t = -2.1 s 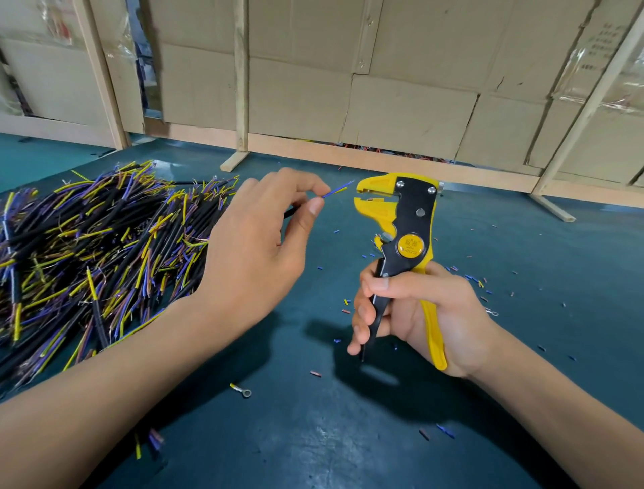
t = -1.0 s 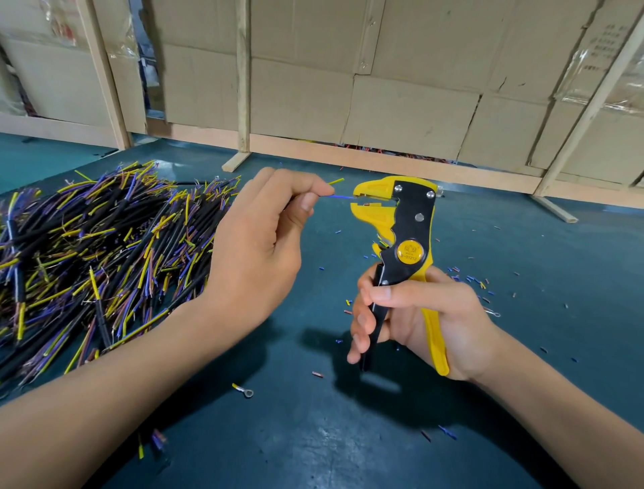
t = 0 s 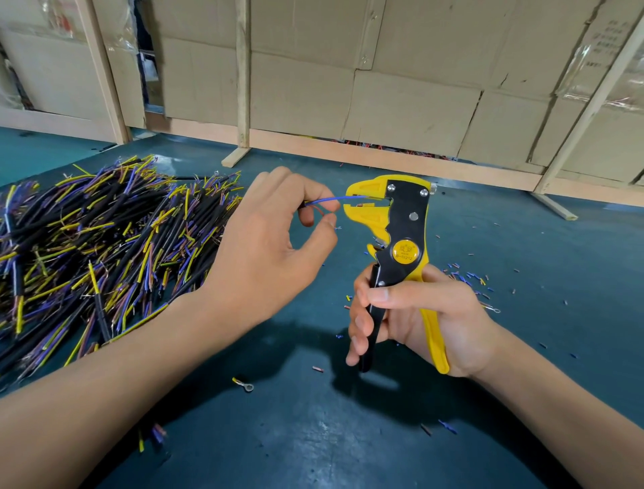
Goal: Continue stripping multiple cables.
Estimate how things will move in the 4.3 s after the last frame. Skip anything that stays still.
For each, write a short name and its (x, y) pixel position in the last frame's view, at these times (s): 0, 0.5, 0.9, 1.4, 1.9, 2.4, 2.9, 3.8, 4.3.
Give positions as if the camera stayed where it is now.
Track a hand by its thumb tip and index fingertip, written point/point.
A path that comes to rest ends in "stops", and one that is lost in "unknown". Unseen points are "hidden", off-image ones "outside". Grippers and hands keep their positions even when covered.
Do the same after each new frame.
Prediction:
short black three-core cable: (301, 206) (306, 207) (307, 208) (306, 209) (298, 210) (295, 209) (292, 210) (288, 216) (311, 206)
left hand: (323, 215)/(328, 203) (324, 199)/(329, 205) (321, 197)/(332, 198) (322, 201)/(338, 193) (320, 204)/(342, 188) (320, 202)/(338, 191) (325, 210)/(332, 200) (313, 213)/(328, 228) (300, 205)/(307, 222)

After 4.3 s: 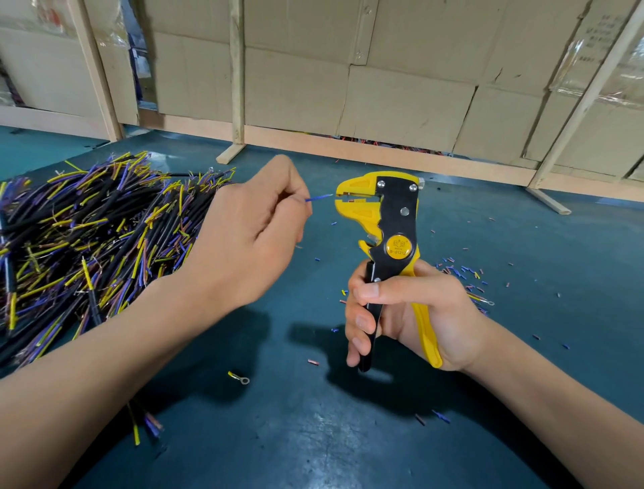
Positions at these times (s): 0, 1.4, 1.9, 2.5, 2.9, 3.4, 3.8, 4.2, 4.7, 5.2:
yellow and black wire stripper: (397, 246) (395, 255) (390, 254) (393, 250) (394, 248) (403, 252) (502, 195) (490, 206) (466, 214) (466, 212)
short black three-core cable: (305, 200) (267, 217) (270, 208) (276, 208) (264, 244) (279, 193) (377, 236) (424, 208) stops
short black three-core cable: hidden hidden hidden hidden hidden hidden hidden hidden (278, 213) (315, 195)
left hand: (294, 200)/(301, 216) (298, 208)/(306, 175) (300, 200)/(299, 169) (301, 205)/(301, 179) (299, 202)/(290, 172) (279, 161)/(288, 142) (358, 190)/(385, 209) (319, 186)/(313, 191) (249, 212)/(243, 211) (294, 191)/(292, 204)
right hand: (357, 295)/(361, 305) (355, 313)/(354, 315) (345, 307)/(356, 320) (342, 301)/(378, 315) (342, 301)/(375, 312) (343, 293)/(369, 312) (435, 218)/(448, 241) (434, 220)/(443, 240) (421, 231)/(419, 242) (424, 229)/(418, 239)

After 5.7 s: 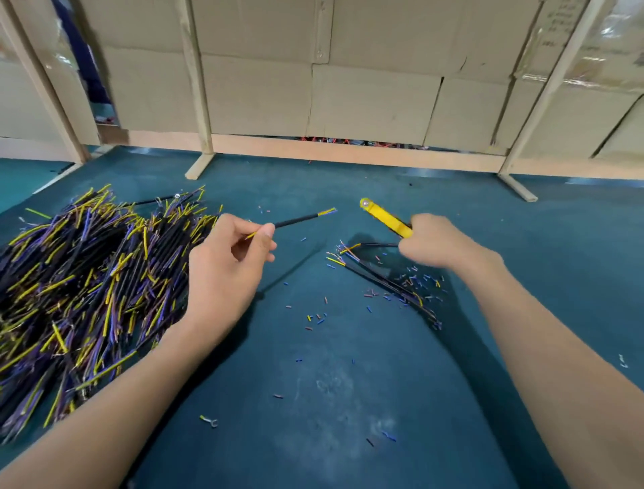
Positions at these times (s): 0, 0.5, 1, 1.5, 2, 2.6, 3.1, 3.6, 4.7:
yellow and black wire stripper: (394, 223) (391, 208) (345, 239) (343, 246) (398, 227) (391, 226) (335, 251) (382, 225) (374, 225)
short black three-core cable: (385, 245) (378, 266) hidden hidden hidden hidden hidden hidden hidden
short black three-core cable: (288, 222) (284, 263) (266, 283) (288, 270) (351, 243) (347, 245) (301, 300) (296, 334) (281, 274)
left hand: (266, 226)/(260, 238) (252, 213)/(246, 207) (282, 234)/(261, 192) (284, 233)/(272, 207) (322, 293)/(332, 296) (321, 267)/(321, 283) (295, 247)/(292, 227) (316, 274)/(316, 237) (304, 263)/(301, 263)
right hand: (407, 248)/(416, 249) (376, 235)/(388, 240) (296, 273)/(302, 269) (286, 286)/(297, 272) (350, 250)/(357, 244) (344, 253)/(350, 246) (296, 297)/(300, 286) (327, 255)/(338, 243) (329, 254)/(338, 251)

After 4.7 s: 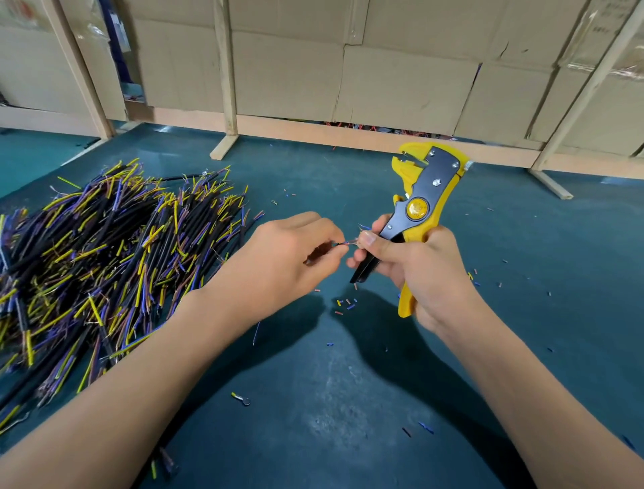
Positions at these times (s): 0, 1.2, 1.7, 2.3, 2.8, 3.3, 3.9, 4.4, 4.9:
yellow and black wire stripper: (416, 209) (399, 224) (397, 226) (420, 217) (418, 216) (384, 230) (401, 221) (395, 222) (370, 243)
short black three-core cable: (242, 245) (242, 245) (243, 259) (327, 246) (336, 241) (311, 223) (327, 201) (333, 202) (279, 158)
left hand: (340, 244)/(336, 244) (207, 191)/(217, 183) (263, 229)/(244, 229) (316, 248)/(339, 233) (332, 225)/(346, 194) (304, 201)/(300, 169) (334, 234)/(338, 207) (336, 257)/(348, 240) (316, 209)/(323, 177)
right hand: (364, 237)/(374, 234) (346, 251)/(357, 250) (348, 252)/(357, 256) (363, 233)/(373, 235) (361, 241)/(376, 236) (338, 265)/(340, 262) (348, 255)/(359, 244) (349, 256)/(358, 250) (338, 286)/(339, 288)

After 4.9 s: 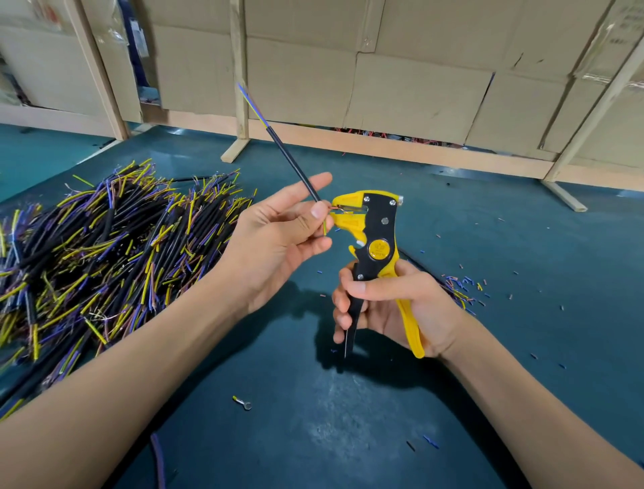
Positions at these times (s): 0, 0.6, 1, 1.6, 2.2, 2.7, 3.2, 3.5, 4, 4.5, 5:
yellow and black wire stripper: (378, 249) (383, 250) (384, 255) (384, 256) (387, 249) (393, 251) (392, 246) (409, 236) (417, 233) (421, 229) (397, 237)
short black three-core cable: (290, 159) (286, 160) (289, 167) (277, 165) (284, 169) (278, 183) (271, 192) (281, 198) (292, 206) (300, 214) (293, 234)
left hand: (325, 213)/(332, 182) (329, 214)/(333, 187) (330, 220)/(339, 199) (327, 222)/(336, 202) (330, 217)/(340, 204) (323, 214)/(323, 196) (324, 204)/(336, 199) (333, 220)/(342, 215) (341, 234)/(349, 233) (345, 249)/(349, 247) (338, 284)/(338, 285)
right hand: (344, 292)/(346, 294) (349, 294)/(347, 294) (348, 297)/(352, 299) (341, 293)/(356, 304) (343, 280)/(373, 294) (344, 276)/(367, 293) (348, 255)/(344, 273) (367, 235)/(350, 246) (368, 239)/(364, 247) (365, 254)/(371, 244) (357, 262)/(364, 249)

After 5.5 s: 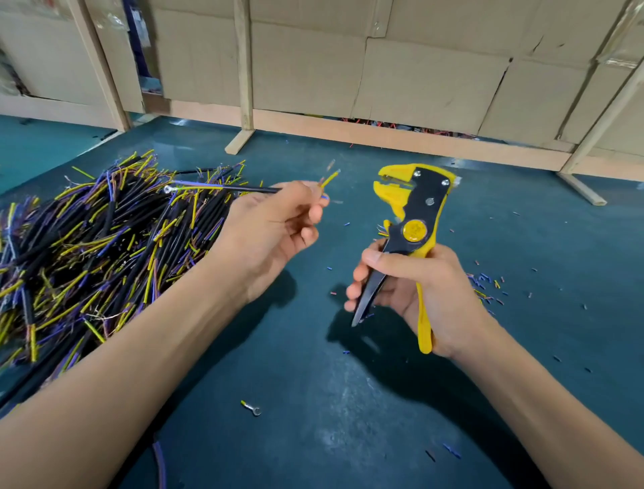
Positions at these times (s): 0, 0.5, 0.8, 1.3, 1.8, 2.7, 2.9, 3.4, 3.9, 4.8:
yellow and black wire stripper: (414, 231) (389, 249) (390, 250) (396, 250) (398, 253) (412, 240) (421, 236) (399, 241) (489, 203) (473, 221)
short black three-core cable: (252, 190) (261, 192) (266, 195) (268, 199) (272, 207) (276, 204) (276, 191) (262, 188) (402, 234) (431, 251)
left hand: (322, 196)/(324, 197) (327, 186)/(336, 184) (334, 192)/(342, 193) (336, 190)/(345, 189) (341, 194)/(349, 190) (338, 191)/(352, 191) (336, 186)/(355, 192) (318, 181)/(334, 189) (392, 243)/(399, 266) (284, 188)/(284, 199)
right hand: (364, 263)/(365, 266) (339, 281)/(337, 287) (339, 280)/(337, 286) (344, 280)/(348, 294) (342, 281)/(348, 297) (372, 281)/(386, 296) (389, 286)/(401, 296) (367, 284)/(370, 301) (428, 221)/(426, 234) (438, 232)/(437, 243)

